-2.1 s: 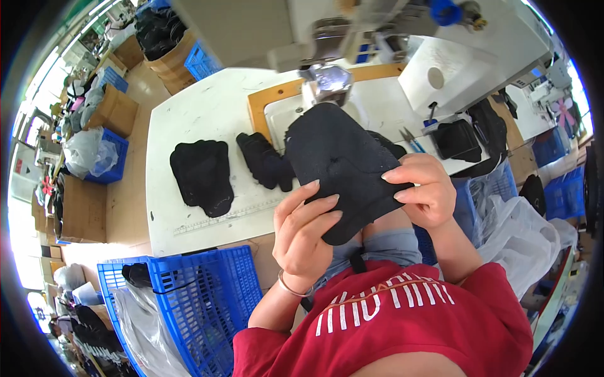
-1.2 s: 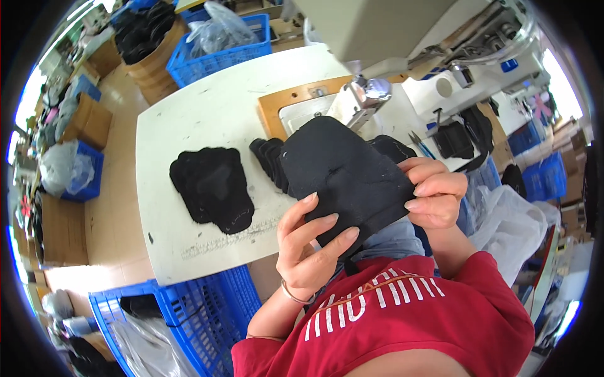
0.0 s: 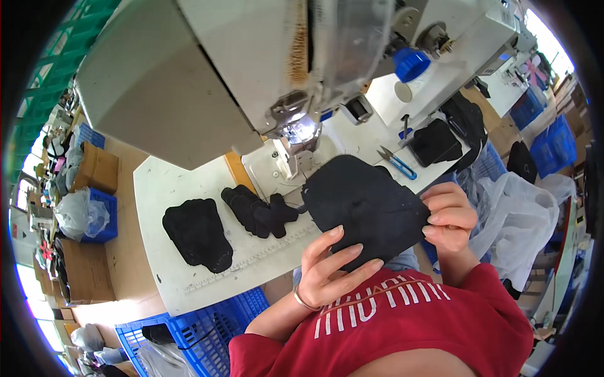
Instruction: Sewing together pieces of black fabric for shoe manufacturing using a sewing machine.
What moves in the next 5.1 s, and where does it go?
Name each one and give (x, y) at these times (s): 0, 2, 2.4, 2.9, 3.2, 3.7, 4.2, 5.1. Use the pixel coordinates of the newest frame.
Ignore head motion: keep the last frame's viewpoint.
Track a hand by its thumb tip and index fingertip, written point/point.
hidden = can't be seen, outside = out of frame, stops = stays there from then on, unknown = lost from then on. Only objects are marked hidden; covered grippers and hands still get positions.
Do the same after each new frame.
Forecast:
black fabric shoe piece: (364, 209) (350, 223) (347, 221) (340, 222) (342, 227) (335, 221) (320, 229) (308, 236)
blue-handled thread snips: (398, 164) (398, 164) (398, 164) (398, 164) (398, 164) (397, 161) (374, 230) (341, 252)
left hand: (366, 260)/(380, 266) (333, 222)/(333, 213) (330, 225)/(329, 210) (325, 226)/(323, 214) (324, 229)/(326, 220) (327, 249)/(327, 235) (333, 255)/(338, 253) (330, 266)/(336, 270)

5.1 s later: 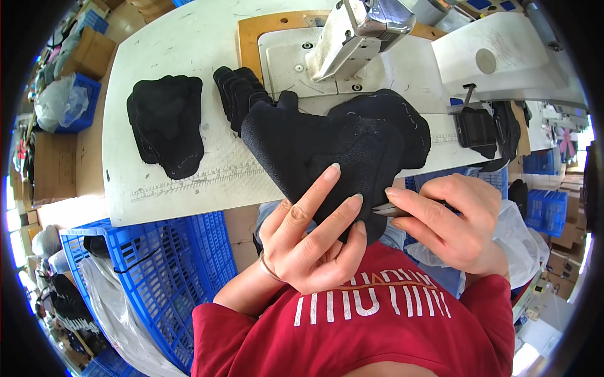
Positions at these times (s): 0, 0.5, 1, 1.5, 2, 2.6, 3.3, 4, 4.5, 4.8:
black fabric shoe piece: (328, 163) (331, 163) (334, 165) (333, 164) (335, 161) (333, 162) (376, 170) (375, 165) (379, 166) (386, 176)
blue-handled thread snips: (398, 209) (399, 210) (395, 207) (396, 196) (408, 198) (405, 201) (400, 186) (399, 179) (402, 176) (405, 217)
left hand: (343, 218)/(355, 229) (347, 220)/(357, 229) (341, 216)/(358, 223) (340, 211)/(359, 215) (350, 218)/(358, 225) (347, 220)/(356, 225) (346, 175)/(363, 163) (347, 175)/(363, 165) (358, 179)/(368, 172) (364, 185)/(366, 168)
right hand: (397, 224)/(396, 191) (400, 224)/(396, 192) (405, 212)/(401, 190) (389, 207)/(392, 184) (395, 214)/(401, 184) (395, 215)/(401, 188) (381, 198)/(392, 162) (382, 190)/(396, 153) (381, 185)/(398, 153) (371, 209)/(387, 185)

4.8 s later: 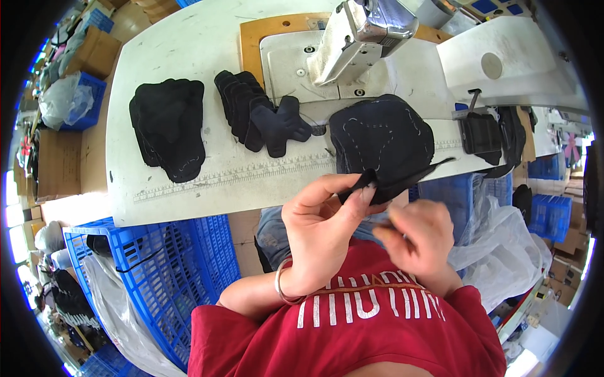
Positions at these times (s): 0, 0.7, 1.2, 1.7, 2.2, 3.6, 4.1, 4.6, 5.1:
black fabric shoe piece: (385, 186) (375, 170) (379, 169) (374, 169) (353, 171) (370, 183) (365, 184) (365, 171) (384, 185)
blue-handled thread snips: (401, 231) (409, 188) (435, 163) (440, 155) (406, 148) (423, 138) (414, 149) (414, 142) (414, 148)
left hand: (363, 194)/(365, 177) (357, 157)/(364, 157) (379, 169)/(373, 154) (368, 159)/(359, 138) (333, 143)/(344, 141) (359, 164)/(362, 162) (357, 162)/(357, 158) (346, 156)/(347, 127) (347, 184)/(366, 169)
right hand: (370, 217)/(385, 196) (381, 189)/(393, 155) (396, 162)/(403, 164) (395, 159)/(399, 164) (391, 166)/(396, 129) (402, 147)/(409, 119) (386, 176)/(388, 165) (383, 159)/(395, 165) (384, 162)/(396, 174)

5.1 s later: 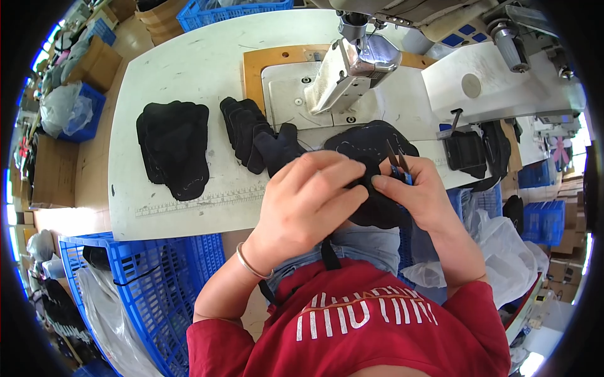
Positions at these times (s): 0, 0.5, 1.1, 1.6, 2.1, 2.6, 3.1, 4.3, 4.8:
black fabric shoe piece: (375, 200) (359, 201) (359, 197) (331, 77) (328, 63) (344, 68) (348, 65) (347, 65) (341, 65)
blue-handled thread snips: (400, 166) (402, 167) (404, 162) (399, 103) (409, 111) hidden hidden hidden hidden
left hand: (341, 201)/(358, 186) (354, 188)/(350, 175) (358, 189)/(350, 166) (341, 128)/(355, 101) (333, 88)/(351, 68) (324, 79)/(343, 68) (319, 73)/(341, 63) (310, 72)/(335, 62) (314, 64)/(337, 59)
right hand: (373, 180)/(385, 190) (376, 176)/(382, 177) (376, 169)/(381, 175) (370, 93)/(374, 105) (388, 101)/(377, 101) (580, 125)/(578, 123) (575, 119)/(568, 117) (572, 119)/(563, 118) (529, 229)/(508, 240)

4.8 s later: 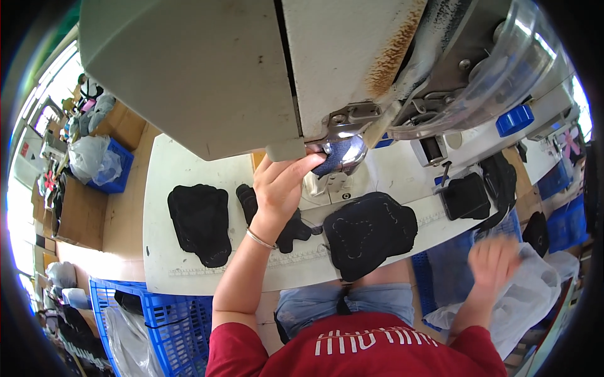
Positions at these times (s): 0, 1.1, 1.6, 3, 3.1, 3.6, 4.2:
black fabric shoe piece: (323, 158) (324, 159) (321, 157) (311, 165) (313, 162) (308, 165) (308, 165)
left hand: (303, 159)/(317, 156) (306, 161)/(321, 154) (307, 161)/(322, 155) (308, 172)/(317, 162) (307, 173)/(317, 163) (310, 169)/(318, 160) (313, 170)/(318, 160)
right hand: (522, 265)/(501, 280) outside outside (359, 182)/(362, 159) (361, 180)/(364, 157) (361, 178)/(362, 155) (361, 174)/(363, 152)

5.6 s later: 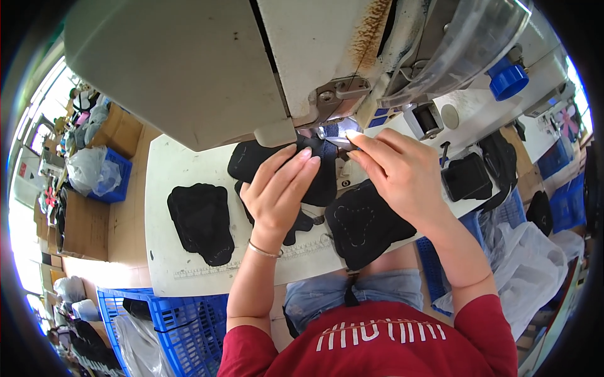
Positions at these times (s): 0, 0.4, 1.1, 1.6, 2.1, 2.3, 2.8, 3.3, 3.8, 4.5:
blue-handled thread snips: (349, 143) (353, 148) (353, 144) (354, 146) (354, 145) (353, 142) (354, 144) (353, 142) (378, 182) (390, 229)
left hand: (306, 171)/(313, 161) (314, 178)/(326, 167) (320, 176)/(331, 162) (321, 176)/(332, 162) (321, 174)/(331, 159) (320, 171)/(330, 157) (323, 171)/(333, 155) (317, 169)/(328, 151) (318, 168)/(331, 154) (314, 164)/(330, 147)
right hand: (357, 158)/(358, 139) (359, 161)/(362, 142) (361, 157)/(363, 138) (361, 159)/(363, 141) (361, 157)/(365, 140) (359, 155)/(362, 139) (361, 157)/(363, 141) (359, 154)/(362, 137) (382, 191)/(379, 171) (387, 234)/(385, 219)

